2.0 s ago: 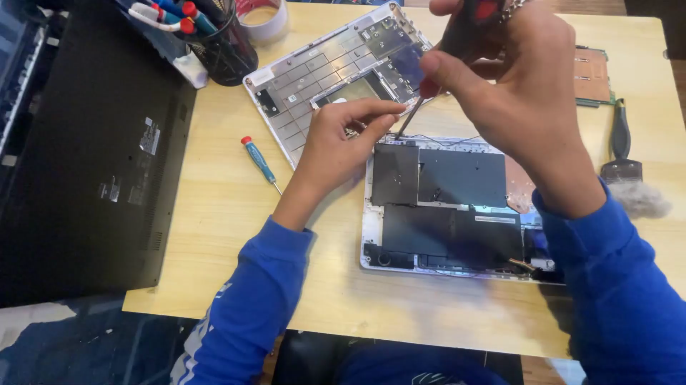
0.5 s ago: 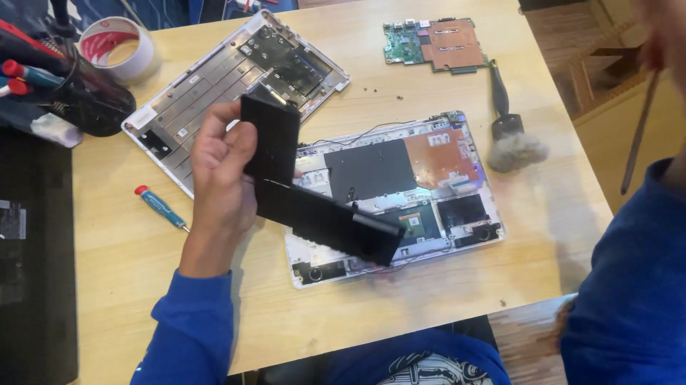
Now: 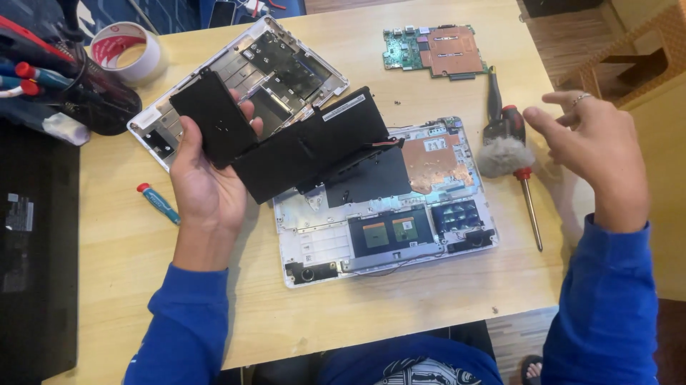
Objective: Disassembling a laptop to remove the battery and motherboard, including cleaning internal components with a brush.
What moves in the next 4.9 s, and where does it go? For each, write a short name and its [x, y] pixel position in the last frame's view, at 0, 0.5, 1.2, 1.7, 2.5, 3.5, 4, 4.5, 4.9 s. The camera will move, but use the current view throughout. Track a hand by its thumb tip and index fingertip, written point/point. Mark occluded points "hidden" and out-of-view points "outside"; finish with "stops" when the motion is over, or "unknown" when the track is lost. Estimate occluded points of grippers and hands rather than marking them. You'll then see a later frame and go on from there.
black L-shaped laptop battery: [277, 158] [300, 165] [286, 192] [280, 200] [272, 208] [303, 220] [325, 156] [369, 188] [365, 187]
brush with fluffy grey bristles: [498, 128] [477, 118] [561, 82] [532, 141] [419, 164] [435, 186] [377, 240] [426, 132] [433, 177]
left hand: [185, 117]/[215, 91] [205, 125]/[239, 101] [218, 130]/[257, 127] [216, 135]/[253, 125] [194, 142]/[248, 143] [227, 139]/[285, 139] [322, 191]/[310, 109] [357, 216]/[366, 137] [359, 223]/[366, 146]
right hand: [527, 110]/[542, 103] [478, 106]/[480, 113] [566, 81]/[567, 73] [532, 136]/[537, 119] [394, 156]/[407, 142] [369, 229]/[383, 218] [337, 233]/[354, 218] [397, 132]/[389, 134] [405, 147]/[414, 145]

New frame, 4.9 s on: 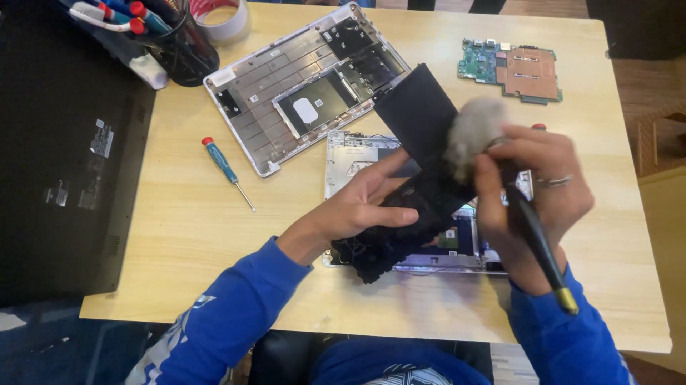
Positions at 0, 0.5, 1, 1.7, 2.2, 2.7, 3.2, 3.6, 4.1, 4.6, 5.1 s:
black L-shaped laptop battery: [429, 184] [435, 165] [455, 159] [360, 109] [411, 172] [407, 187] [410, 154] [380, 139] [401, 165] [401, 166] [423, 169]
brush with fluffy grey bristles: [506, 187] [522, 188] [503, 220] [457, 227] [517, 190] [487, 196] [483, 216] [433, 220] [474, 215] [609, 192] [579, 159]
left hand: [418, 217]/[437, 145] [419, 203]/[414, 135] [421, 227]/[421, 144] [338, 152]/[383, 118] [392, 173]/[431, 164] [397, 180]/[421, 193] [383, 161]/[408, 169] [344, 144]/[379, 136] [381, 175]/[410, 179] [375, 167]/[413, 160] [388, 174]/[402, 164]
right hand: [484, 152]/[495, 152] [463, 163]/[476, 175] [452, 194]/[489, 187] [424, 225]/[452, 219] [479, 163]/[506, 161] [442, 183]/[472, 182] [436, 181]/[460, 187] [412, 199]/[431, 209] [450, 175]/[461, 178] [604, 139]/[573, 120] [529, 143]/[531, 176]

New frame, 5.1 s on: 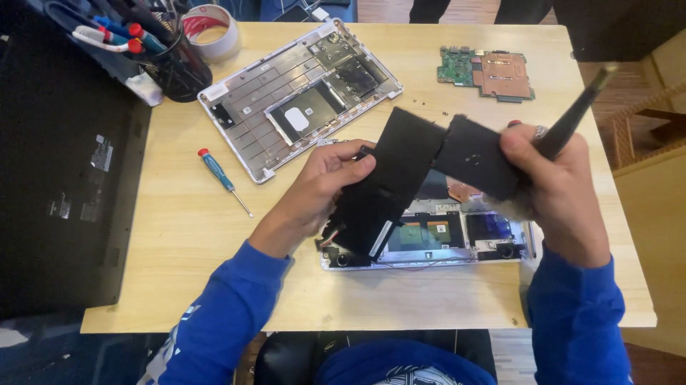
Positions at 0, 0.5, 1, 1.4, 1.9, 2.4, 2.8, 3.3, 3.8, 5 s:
black L-shaped laptop battery: [409, 163] [557, 33] [555, 66] stops
brush with fluffy grey bristles: [549, 144] [622, 110] [602, 119] [619, 101] [469, 151] [329, 222] [319, 189] [330, 194] [469, 154] [611, 158]
left hand: [378, 168]/[390, 160] [357, 140]/[372, 145] [366, 146]/[380, 151] [362, 152]/[363, 155] [340, 154]/[340, 146] [318, 156]/[326, 125] [316, 158]/[321, 130] [315, 156]/[321, 134] [318, 158]/[323, 135] [321, 153]/[326, 138]
right hand: [504, 133]/[508, 164] [608, 86]/[618, 89] [569, 111]/[584, 108] [593, 100]/[577, 115] [454, 160]/[437, 160] [325, 227]/[319, 229] [322, 195]/[329, 196] [329, 195]/[339, 216] [464, 145]/[474, 168] [608, 133]/[572, 193]

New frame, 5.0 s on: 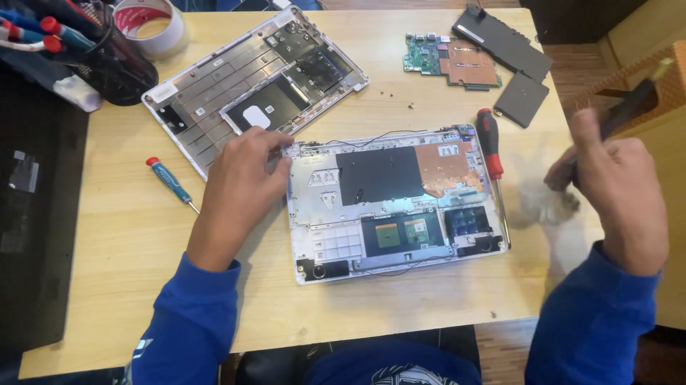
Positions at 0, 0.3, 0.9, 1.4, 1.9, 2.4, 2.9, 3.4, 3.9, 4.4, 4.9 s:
large red and black screwdriver: [495, 171] [495, 171] [522, 155] [525, 121] [558, 140] [553, 137] [494, 179] [459, 142] [516, 142] [499, 141] [488, 154]
brush with fluffy grey bristles: [584, 155] [538, 191] [596, 185] stops
left hand: [284, 158]/[289, 142] [315, 148]/[316, 136] [372, 180]/[379, 171] [451, 201]/[458, 200] [446, 198]/[457, 198] [446, 199]/[455, 197] [509, 149]/[555, 132] [531, 130]/[467, 134] [522, 157]/[574, 112] [528, 163]/[559, 109] [544, 197]/[507, 130]
right hand: [576, 124]/[544, 186] [533, 148]/[557, 180] [529, 138]/[508, 125] [502, 131]/[514, 120] [601, 104]/[531, 142] [529, 123]/[517, 152] [467, 224]/[491, 199] [455, 187]/[464, 156] [465, 191]/[448, 165] [477, 189]/[454, 160] [481, 192]/[452, 160]

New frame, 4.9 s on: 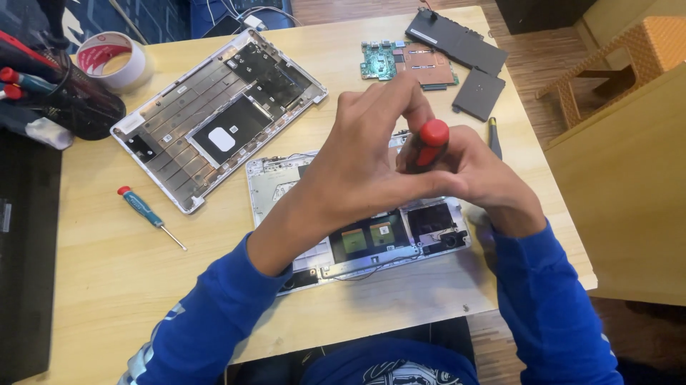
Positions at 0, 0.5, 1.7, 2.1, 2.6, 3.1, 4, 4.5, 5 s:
large red and black screwdriver: [423, 153] [450, 128] [432, 124] [414, 161] [394, 171] [379, 184] [383, 168] [380, 181] [384, 165]
left hand: [464, 190]/[432, 129] [389, 196]/[390, 206] [233, 187]/[229, 192] [235, 209]/[235, 210] [240, 193]/[240, 200] [370, 213]/[372, 209] [372, 212]/[377, 201] [382, 214]/[369, 208] [380, 219]/[373, 200]
right hand: [425, 189]/[403, 159] [450, 137]/[438, 121] [416, 136]/[423, 126] [404, 168]/[413, 148] [383, 183]/[386, 178] [372, 204]/[367, 173] [388, 180]/[362, 155] [382, 199]/[362, 184] [376, 186]/[367, 166]

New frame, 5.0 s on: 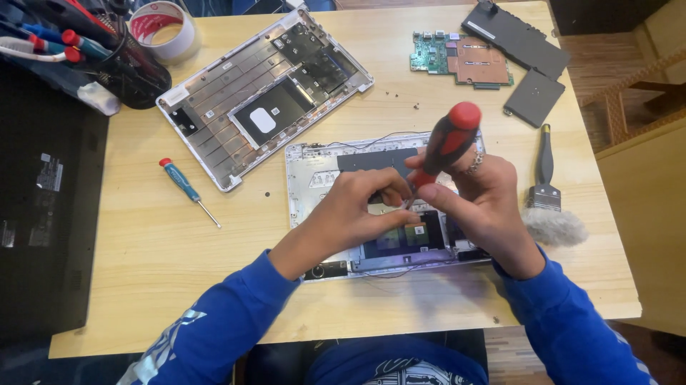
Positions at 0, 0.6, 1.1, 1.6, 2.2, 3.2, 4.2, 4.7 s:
large red and black screwdriver: [431, 166] [460, 147] [457, 150] [435, 167] [438, 174] [432, 186] [390, 205] [383, 189]
left hand: [418, 221]/[411, 200] [399, 220]/[400, 218] [392, 209]/[390, 205] [286, 190]/[278, 176] [259, 184]/[260, 181] [381, 214]/[388, 208] [377, 221]/[394, 193] [381, 224]/[373, 217]
right hand: [421, 188]/[413, 165] [438, 161]/[435, 139] [439, 160]/[438, 141] [421, 182]/[421, 163] [419, 191]/[418, 167] [410, 207]/[417, 177] [372, 221]/[379, 198] [382, 213]/[360, 196]

